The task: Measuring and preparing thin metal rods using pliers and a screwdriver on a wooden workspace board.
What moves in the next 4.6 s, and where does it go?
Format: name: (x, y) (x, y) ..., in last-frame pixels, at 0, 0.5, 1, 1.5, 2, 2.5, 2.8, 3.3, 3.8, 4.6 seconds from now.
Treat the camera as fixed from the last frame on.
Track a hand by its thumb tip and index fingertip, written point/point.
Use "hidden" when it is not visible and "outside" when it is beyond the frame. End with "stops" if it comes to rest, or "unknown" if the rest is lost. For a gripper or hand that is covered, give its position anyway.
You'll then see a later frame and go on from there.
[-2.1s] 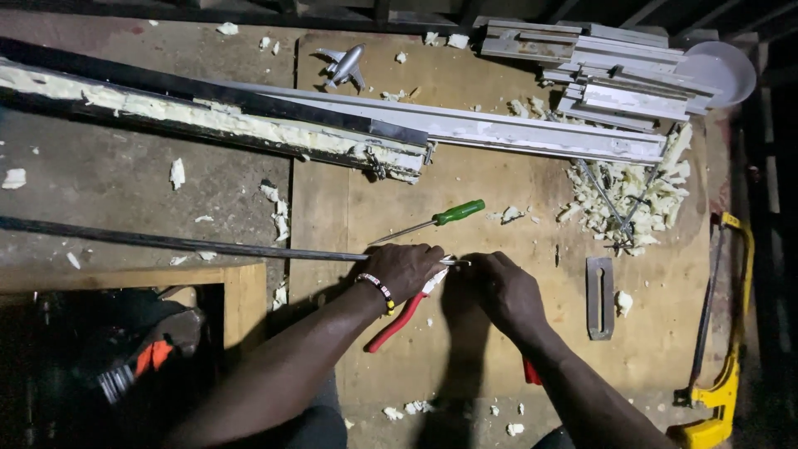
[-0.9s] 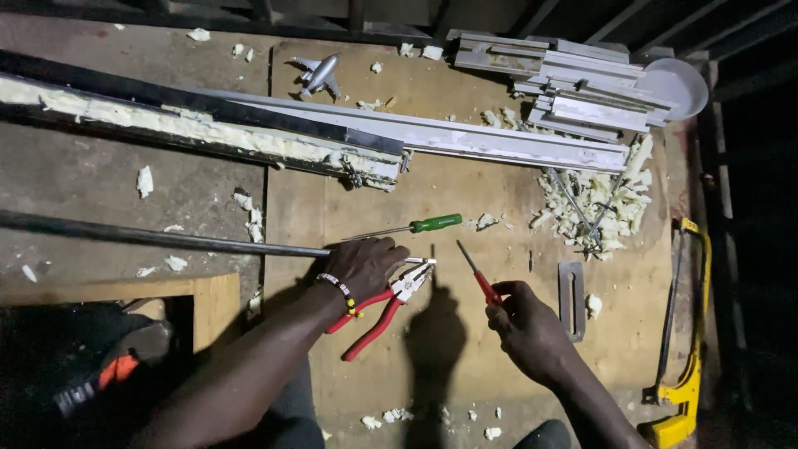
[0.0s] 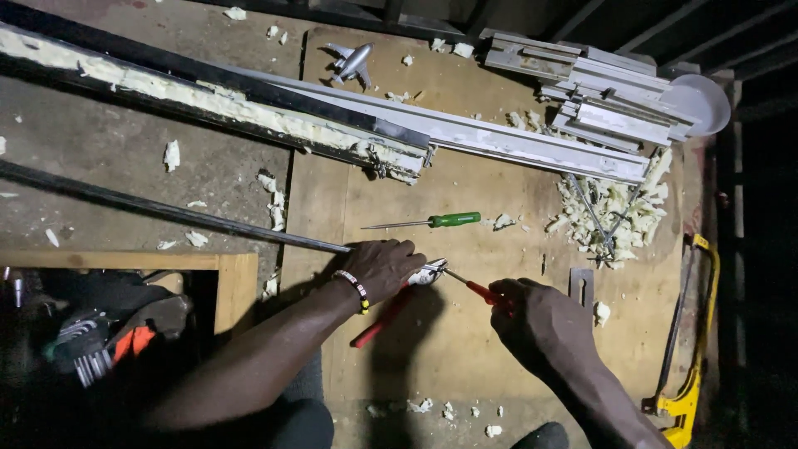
red-handled screwdriver: (484, 293) (481, 290) (478, 288) (480, 276) (467, 271) (478, 262) (481, 260) (478, 263) (480, 256) (484, 260)
left hand: (405, 266)/(409, 268) (412, 266)/(413, 267) (397, 269)/(414, 267) (416, 275)/(407, 267) stops
right hand: (506, 308)/(490, 291) (505, 305)/(487, 291) (499, 303)/(481, 298) (484, 290)/(490, 279) (475, 275)/(482, 281) (476, 269)/(473, 244) (479, 277)/(477, 244) (470, 269)/(485, 254) (465, 250)/(494, 245) (476, 263)/(491, 238)

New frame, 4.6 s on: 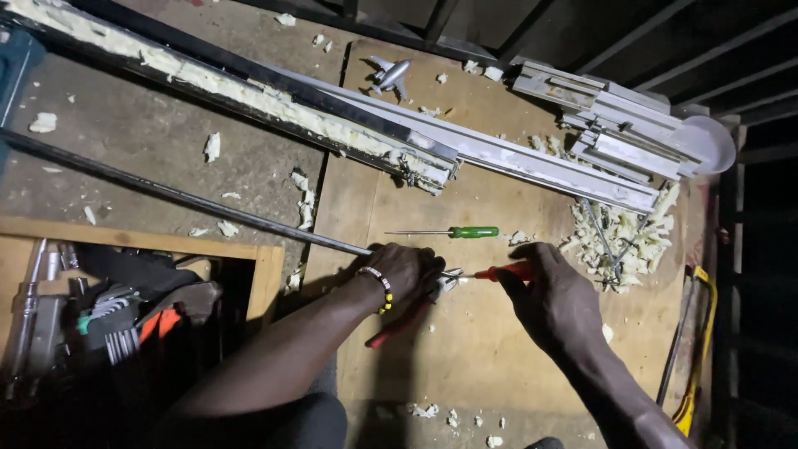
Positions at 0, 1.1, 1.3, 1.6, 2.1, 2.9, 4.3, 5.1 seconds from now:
long thin metal rod: (218, 211) (224, 210) (219, 210) (241, 216) (436, 293) outside outside outside
red-handled screwdriver: (499, 273) (508, 275) (539, 307) (537, 352) stops
left hand: (435, 282)/(427, 272) (432, 282)/(429, 270) (438, 273)/(437, 270) (442, 284)/(453, 283) (529, 329)/(523, 308) outside outside outside
right hand: (501, 273)/(516, 251) (502, 266)/(524, 263) (567, 290)/(560, 310) (538, 307)/(558, 293) (760, 331)/(750, 334) outside outside outside

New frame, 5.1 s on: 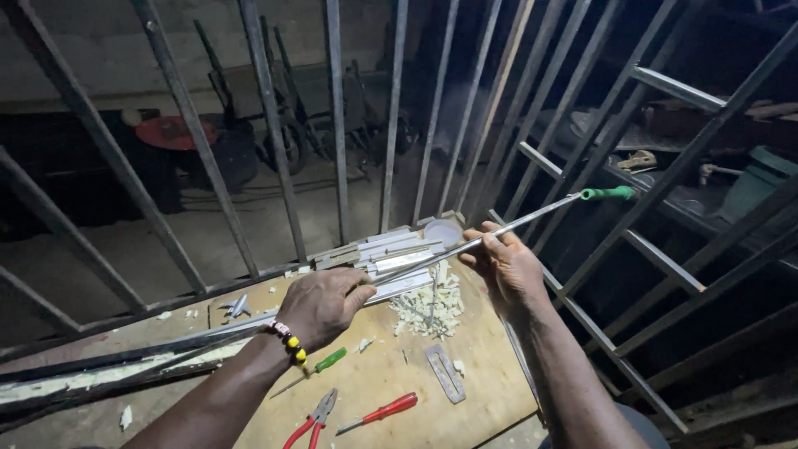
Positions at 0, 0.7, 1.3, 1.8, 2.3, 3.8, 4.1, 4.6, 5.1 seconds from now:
long thin metal rod: (343, 294) (355, 306) (349, 289) (361, 292) (365, 279) (370, 277) (375, 278) (367, 271) (366, 291)
left hand: (372, 284)/(368, 285) (377, 292)/(372, 307) (372, 292)/(369, 295) (384, 285)/(381, 290) (356, 287)/(358, 294) (361, 285)/(346, 292) (357, 287)/(339, 296) (330, 291)/(332, 280) (358, 292)/(352, 301)
right hand: (483, 235)/(484, 224) (498, 228)/(499, 222) (452, 251)/(450, 241) (441, 244)/(441, 239) (479, 234)/(484, 243) (506, 231)/(501, 239) (506, 236)/(500, 241) (472, 244)/(473, 242) (452, 250)/(450, 248)

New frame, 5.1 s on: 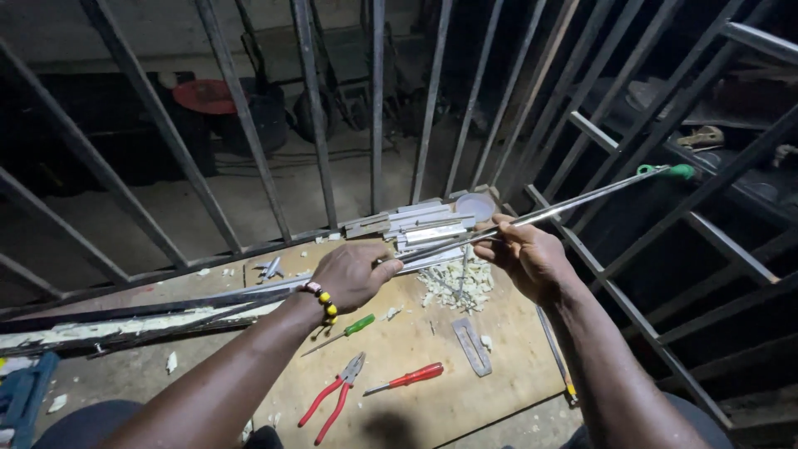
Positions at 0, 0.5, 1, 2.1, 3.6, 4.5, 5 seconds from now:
long thin metal rod: (405, 259) (354, 257) (362, 249) (385, 244) (360, 206) (355, 215) (349, 215)
left hand: (399, 260)/(391, 269) (385, 257)/(379, 252) (381, 255)/(376, 245) (370, 239)/(379, 234) (348, 191)/(345, 197) (322, 179)/(323, 193) (309, 168)/(316, 184)
right hand: (498, 222)/(494, 220) (453, 254)/(452, 244) (454, 264)/(457, 252) (440, 252)/(434, 252) (416, 259)/(421, 256) (410, 268)/(405, 256) (401, 268)/(390, 266)

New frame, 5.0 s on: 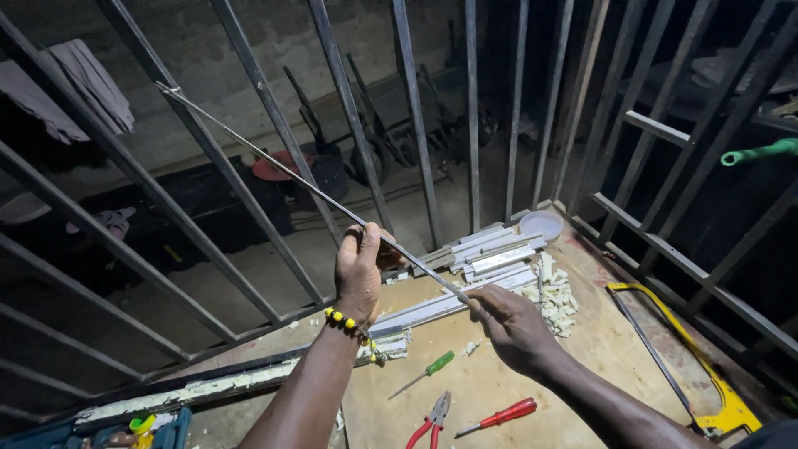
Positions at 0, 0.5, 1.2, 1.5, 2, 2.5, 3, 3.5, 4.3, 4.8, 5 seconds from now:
long thin metal rod: (414, 261) (418, 264) (415, 265) (415, 269) (433, 274) (444, 293) (437, 292) (438, 300) (448, 295) stops
left hand: (373, 226)/(381, 238) (380, 229)/(388, 233) (372, 227)/(383, 237) (374, 227)/(385, 240) (438, 243)/(436, 284) (456, 289)/(438, 303) (454, 286)/(436, 305) (451, 291)/(439, 311) (454, 301)/(452, 303) (451, 297)/(450, 291) (450, 299)/(448, 292)
right hand: (471, 305)/(460, 304) (474, 307)/(463, 305) (466, 305)/(469, 328) (465, 308)/(463, 328) (470, 296)/(461, 313) (487, 301)/(495, 314) (493, 296)/(490, 287) (509, 277)/(506, 269) (534, 250)/(526, 256) stops

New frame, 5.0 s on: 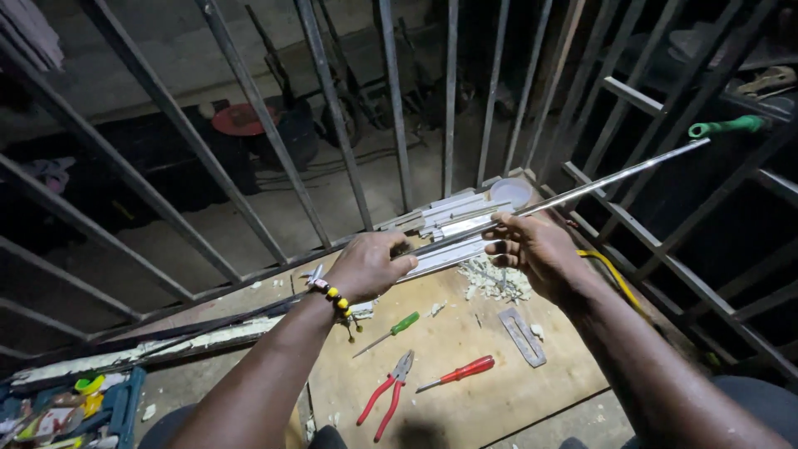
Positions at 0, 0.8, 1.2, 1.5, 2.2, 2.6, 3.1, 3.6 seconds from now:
long thin metal rod: (405, 254) (394, 248) (384, 245) (380, 251) (366, 255) (362, 257) (335, 256) (327, 253)
left hand: (412, 259)/(410, 252) (403, 249)/(398, 256) (394, 242)/(398, 251) (395, 244)/(403, 250) (398, 246)/(397, 242) (393, 245)/(388, 248) (372, 239)/(372, 249) (351, 240)/(353, 247)
right hand: (498, 214)/(490, 218) (497, 219)/(492, 223) (510, 215)/(506, 211) (519, 208)/(514, 204) (527, 201)/(523, 197) (528, 201)/(525, 195) (554, 203)/(552, 193) (553, 195)/(542, 189)

